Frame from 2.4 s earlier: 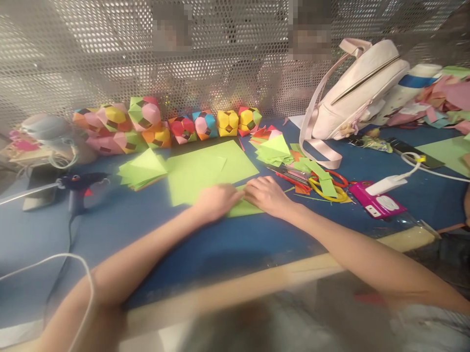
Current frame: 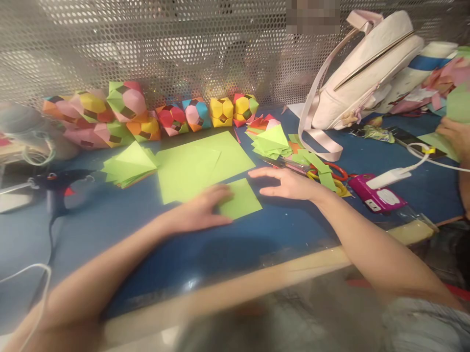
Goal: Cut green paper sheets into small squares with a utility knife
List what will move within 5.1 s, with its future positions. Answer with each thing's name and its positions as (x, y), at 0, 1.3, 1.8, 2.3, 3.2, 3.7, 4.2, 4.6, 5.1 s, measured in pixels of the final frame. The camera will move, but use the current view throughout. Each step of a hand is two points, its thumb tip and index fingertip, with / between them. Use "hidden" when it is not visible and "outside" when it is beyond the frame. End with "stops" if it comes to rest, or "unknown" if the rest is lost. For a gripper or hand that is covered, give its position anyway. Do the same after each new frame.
red and black utility knife: hidden (286, 171) (283, 179) (285, 185) (293, 195) (301, 188) stops
left hand: (230, 219)/(235, 196) (237, 215)/(231, 191) (240, 219)/(233, 196) (237, 212)/(230, 194) (218, 184)/(219, 180) (225, 201)/(226, 188) (226, 199)/(226, 187) (223, 197)/(224, 193) (215, 190)/(217, 183)
right hand: (260, 192)/(246, 178) (285, 172)/(283, 171) (283, 179)/(275, 178) (285, 187)/(275, 182) (296, 195)/(284, 193) (252, 182)/(248, 174) (232, 201)/(228, 182) (230, 207)/(225, 186) (241, 201)/(237, 195)

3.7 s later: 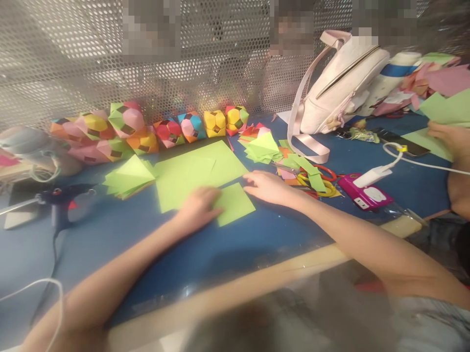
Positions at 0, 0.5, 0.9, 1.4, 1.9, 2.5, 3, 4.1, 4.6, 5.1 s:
folded green paper piece: (233, 204) (227, 207) (226, 210) (230, 204) (228, 208) (229, 209) (230, 208) (229, 208) (232, 206) (220, 201)
left hand: (221, 207)/(222, 194) (222, 205)/(222, 194) (219, 204)/(220, 200) (211, 197)/(213, 191) (211, 196)/(208, 190) (210, 209)/(211, 193) (226, 226)/(228, 223) (222, 206)/(229, 206) (221, 209)/(224, 214) (199, 199)/(208, 194)
right hand: (247, 188)/(242, 181) (228, 207)/(224, 189) (226, 213)/(221, 192) (236, 206)/(233, 201) (229, 205)/(218, 193) (240, 196)/(231, 185) (239, 198)/(228, 188) (235, 190)/(239, 197) (240, 189)/(239, 192) (246, 204)/(234, 209)

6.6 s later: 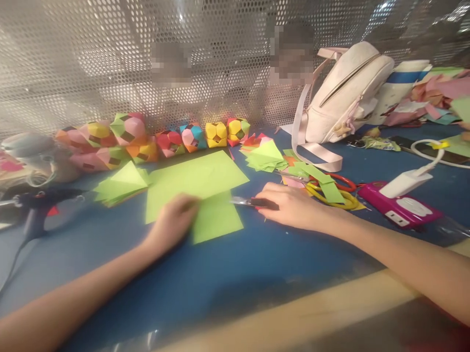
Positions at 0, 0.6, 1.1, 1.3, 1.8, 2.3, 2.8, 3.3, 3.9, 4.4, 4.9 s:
red and black utility knife: (264, 203) (269, 199) (263, 196) (270, 203) (276, 202) (275, 203) (277, 204) (278, 206) (279, 209) (278, 211) (278, 216)
left hand: (197, 207)/(200, 205) (198, 207)/(199, 207) (197, 211)/(200, 207) (197, 210)/(199, 207) (195, 205)/(193, 200) (209, 213)/(214, 207) (214, 220)/(220, 212) stops
right hand: (261, 207)/(256, 206) (268, 203)/(262, 201) (265, 199)/(256, 195) (267, 205)/(257, 201) (274, 206)/(262, 203) (277, 205)/(264, 203) (276, 210)/(266, 206) (277, 211)/(268, 208) (278, 216)/(268, 212) (277, 220)/(267, 216) (276, 225)/(268, 224)

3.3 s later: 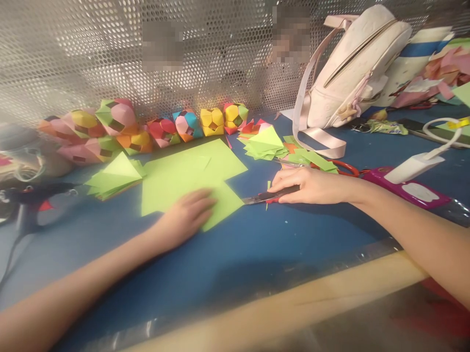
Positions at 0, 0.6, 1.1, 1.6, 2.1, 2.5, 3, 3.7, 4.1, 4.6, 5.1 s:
red and black utility knife: (277, 195) (277, 198) (276, 200) (276, 205) (274, 208) (270, 212) (267, 216) (261, 222) (261, 224) (256, 230) (253, 232)
right hand: (276, 200)/(266, 197) (277, 205)/(266, 201) (276, 209)/(265, 205) (274, 214)/(266, 213) (274, 218)/(259, 214) (269, 221)/(257, 219) (266, 225)/(255, 223) (261, 229)/(249, 231) (258, 232)/(244, 233) (254, 237)/(244, 239) (250, 239)/(242, 242)

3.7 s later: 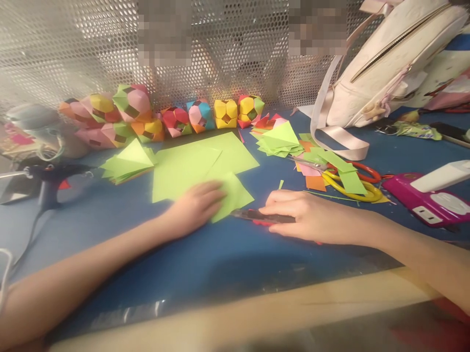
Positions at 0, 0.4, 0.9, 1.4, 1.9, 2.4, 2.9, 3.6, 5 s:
folded green paper piece: (228, 197) (230, 197) (231, 197) (232, 197) (232, 198) (232, 198) (230, 199) (235, 198) (133, 159)
red and black utility knife: (272, 218) (272, 220) (267, 226) (264, 226) (264, 227) (284, 186) (289, 179) stops
left hand: (219, 203)/(226, 196) (220, 203)/(226, 196) (221, 204)/(227, 197) (221, 204)/(227, 197) (222, 204)/(227, 197) (221, 204)/(227, 197) (220, 204)/(227, 197) (220, 205)/(225, 202) (228, 243)/(235, 242)
right hand: (271, 225)/(258, 226) (268, 228)/(253, 227) (264, 232)/(253, 233) (260, 234)/(251, 236) (259, 234)/(250, 236) (279, 193)/(268, 189) (274, 181)/(264, 175) (233, 189)/(233, 181) (151, 145)/(149, 144)

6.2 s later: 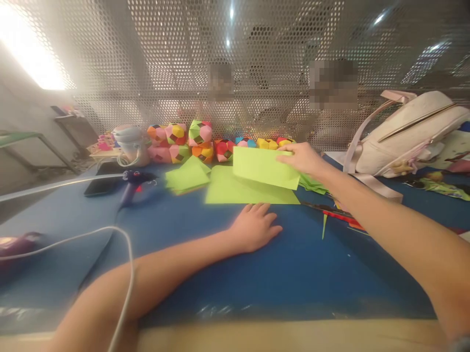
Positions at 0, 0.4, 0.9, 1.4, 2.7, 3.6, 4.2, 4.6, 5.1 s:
red and black utility knife: (332, 212) (332, 212) (336, 212) (340, 212) hidden (365, 210) stops
rectangular green paper strip: (266, 167) (293, 199) (285, 214) (260, 200) (295, 196) (283, 203) (282, 201) (275, 190) (273, 188)
left hand: (282, 229)/(275, 219) (256, 192)/(263, 193) (259, 199)/(253, 192) (241, 191)/(237, 187) (264, 199)/(261, 204) (274, 217)/(283, 208) (270, 209)/(272, 206) (261, 204)/(256, 199) (260, 205)/(259, 200)
right hand: (275, 160)/(273, 156) (303, 190)/(301, 186) (306, 202)/(303, 199) (323, 212)/(317, 208) (324, 177)/(324, 181) (288, 215)/(286, 221) (294, 208)/(289, 207) (295, 197)/(294, 208) (293, 205)/(295, 213)

